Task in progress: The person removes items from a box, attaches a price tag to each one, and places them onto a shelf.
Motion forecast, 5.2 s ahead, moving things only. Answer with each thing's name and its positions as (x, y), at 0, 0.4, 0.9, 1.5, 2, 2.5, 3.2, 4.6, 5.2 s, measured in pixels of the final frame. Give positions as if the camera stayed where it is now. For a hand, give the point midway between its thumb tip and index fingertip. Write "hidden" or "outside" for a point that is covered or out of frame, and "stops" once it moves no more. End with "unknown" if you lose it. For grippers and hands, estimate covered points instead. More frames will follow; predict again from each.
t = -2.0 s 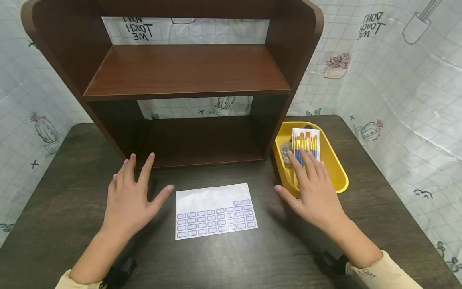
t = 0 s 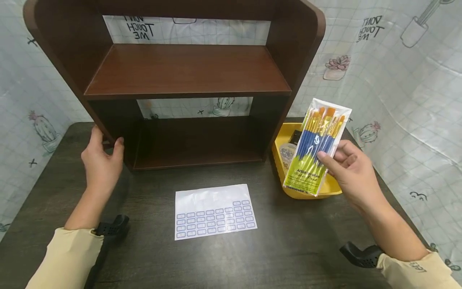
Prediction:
pack of paintbrushes: (316, 148) (277, 179) (259, 191) (248, 198) (240, 202) (230, 205) stops
white sheet of price labels: (214, 212) (214, 212) (214, 212) (213, 211) (202, 202) (169, 175) (201, 195) (191, 226) (186, 227)
left hand: (125, 133) (126, 134) (176, 173) (210, 198) (199, 188) (160, 171) (189, 188) (217, 206) (216, 208)
right hand: (326, 152) (287, 179) (271, 190) (261, 197) (252, 201) (243, 204) (255, 184) (224, 199) (223, 204)

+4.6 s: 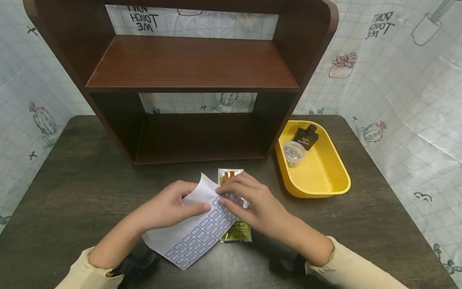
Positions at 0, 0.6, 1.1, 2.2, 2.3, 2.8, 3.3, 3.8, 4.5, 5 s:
white sheet of price labels: (193, 224) (189, 225) (184, 220) (165, 222) stops
left hand: (221, 204) (220, 206) (212, 186) (182, 183) (191, 182) (226, 191) stops
right hand: (227, 198) (227, 202) (232, 199) (253, 192) (253, 192) (245, 195) (245, 196) (244, 196) (243, 193) (240, 190)

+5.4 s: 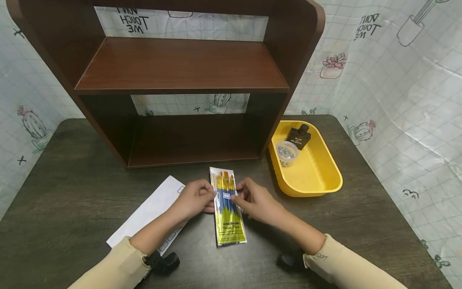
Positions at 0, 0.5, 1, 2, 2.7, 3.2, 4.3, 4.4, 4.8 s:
pack of paintbrushes: (227, 206) (221, 187) (216, 177) (202, 56) (199, 62) stops
black perfume bottle: (298, 136) (298, 136) (298, 136) (298, 136) hidden hidden (300, 137) (300, 135) (308, 126)
left hand: (222, 194) (212, 180) (121, 139) (118, 134) stops
right hand: (242, 195) (245, 219) (248, 213) (216, 81) (221, 92) (277, 133) (312, 136) (313, 133) (322, 129)

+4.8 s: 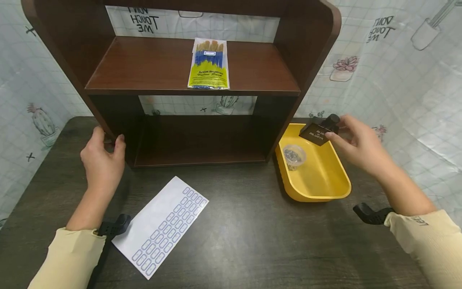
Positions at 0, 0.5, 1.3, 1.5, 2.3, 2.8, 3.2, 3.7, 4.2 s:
white sheet of price labels: (162, 226) (162, 226) (162, 226) (162, 226) (165, 229) (190, 246) (200, 255) stops
black perfume bottle: (318, 130) (257, 181) (240, 195) stops
left hand: (127, 134) (127, 134) (127, 133) (128, 135) (186, 195) (216, 217) (227, 232) (231, 228) (232, 225)
right hand: (333, 134) (272, 180) (251, 194) (251, 195) (257, 195) (236, 223) (237, 225) (239, 227) (240, 228)

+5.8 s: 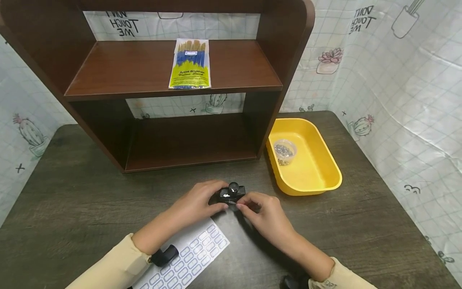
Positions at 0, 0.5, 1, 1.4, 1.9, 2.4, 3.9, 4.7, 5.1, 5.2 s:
black perfume bottle: (231, 193) (231, 193) (231, 193) (231, 193) (231, 193) (230, 193) (217, 179) (178, 154) (173, 152) (172, 152)
left hand: (237, 195) (237, 195) (236, 197) (235, 198) (236, 197) (235, 195) (109, 129) stops
right hand: (246, 206) (244, 205) (245, 204) (251, 198) (242, 194) (243, 195) (230, 181) (192, 152) (188, 150) (188, 150)

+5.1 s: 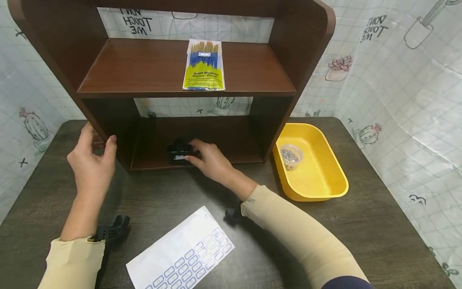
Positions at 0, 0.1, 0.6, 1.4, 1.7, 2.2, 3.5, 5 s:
small clear tub of metal pins: (291, 157) (291, 157) (291, 157) (291, 157) (291, 157) (291, 155) (303, 148) (246, 197)
right hand: (195, 151) (195, 151) (196, 152) (264, 171) (299, 155) (298, 152) (308, 150) (253, 195)

